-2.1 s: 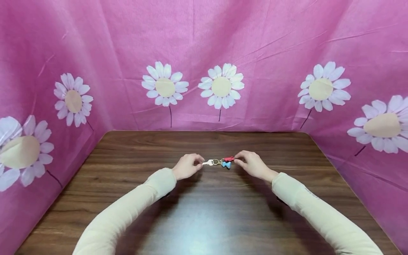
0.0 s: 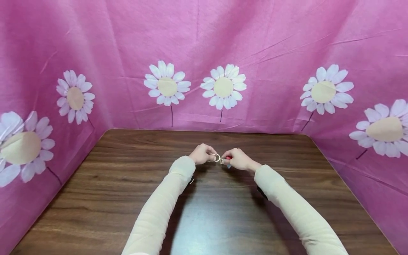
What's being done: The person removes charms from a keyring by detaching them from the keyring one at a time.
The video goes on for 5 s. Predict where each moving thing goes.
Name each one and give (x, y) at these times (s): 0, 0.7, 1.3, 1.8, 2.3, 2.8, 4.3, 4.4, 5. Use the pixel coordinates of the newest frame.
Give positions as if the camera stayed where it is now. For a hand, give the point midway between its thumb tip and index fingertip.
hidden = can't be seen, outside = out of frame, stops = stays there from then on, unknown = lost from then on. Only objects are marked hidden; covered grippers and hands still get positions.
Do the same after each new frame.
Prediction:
red charm: (228, 158) (233, 153) (231, 157) (230, 161) (230, 166) (229, 163) (226, 161) stops
left hand: (220, 159) (222, 151) (224, 153) (227, 156) (229, 157) (225, 150) (227, 157) stops
right hand: (226, 163) (227, 158) (230, 155) (229, 157) (229, 159) (229, 155) stops

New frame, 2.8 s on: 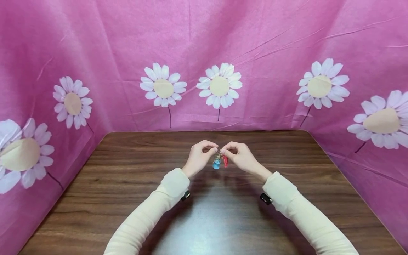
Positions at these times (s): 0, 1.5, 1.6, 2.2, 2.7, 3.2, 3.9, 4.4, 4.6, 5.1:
keyring with key and blue charm: (217, 159) (220, 159) (220, 159) (218, 159) (217, 159) (219, 163) (217, 167) (216, 165) (216, 169) (216, 169)
red charm: (226, 161) (223, 160) (223, 160) (222, 160) (222, 160) (224, 163) (227, 167) stops
left hand: (222, 149) (223, 156) (223, 156) (222, 155) (222, 155) (222, 157) (223, 160) (220, 160) (221, 161) (220, 163)
right hand: (225, 153) (225, 151) (225, 151) (224, 151) (223, 153) (223, 156) (224, 161) (222, 162) (224, 164) (224, 165)

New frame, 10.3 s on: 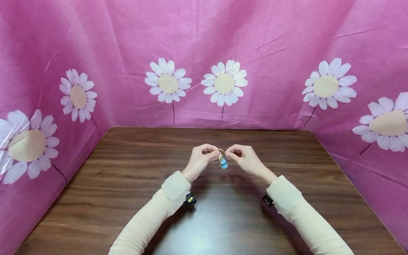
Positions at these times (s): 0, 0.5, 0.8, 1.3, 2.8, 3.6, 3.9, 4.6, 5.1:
keyring with key and blue charm: (222, 159) (221, 160) (222, 163) (222, 162) (217, 158) (219, 159) (219, 161) (219, 162) (211, 158)
left hand: (223, 152) (224, 154) (226, 156) (227, 155) (220, 150) (220, 153) (223, 153) (220, 152) (213, 151)

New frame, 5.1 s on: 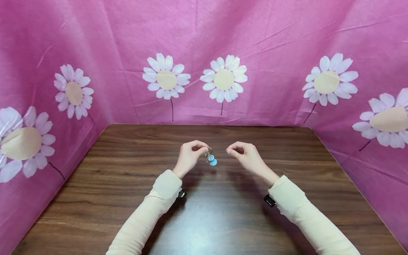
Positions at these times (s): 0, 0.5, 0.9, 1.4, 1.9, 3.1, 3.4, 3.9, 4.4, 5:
keyring with key and blue charm: (210, 156) (211, 158) (210, 160) (210, 162) (212, 163) (212, 159) (212, 159) (216, 160) stops
red charm: hidden (231, 150) (230, 141) stops
left hand: (212, 149) (215, 152) (214, 153) (215, 154) (216, 155) (216, 152) (216, 151) (219, 152) stops
right hand: (232, 152) (238, 145) (240, 141) (240, 144) (240, 145) (243, 140) (239, 145) (228, 159) (221, 161) (220, 162)

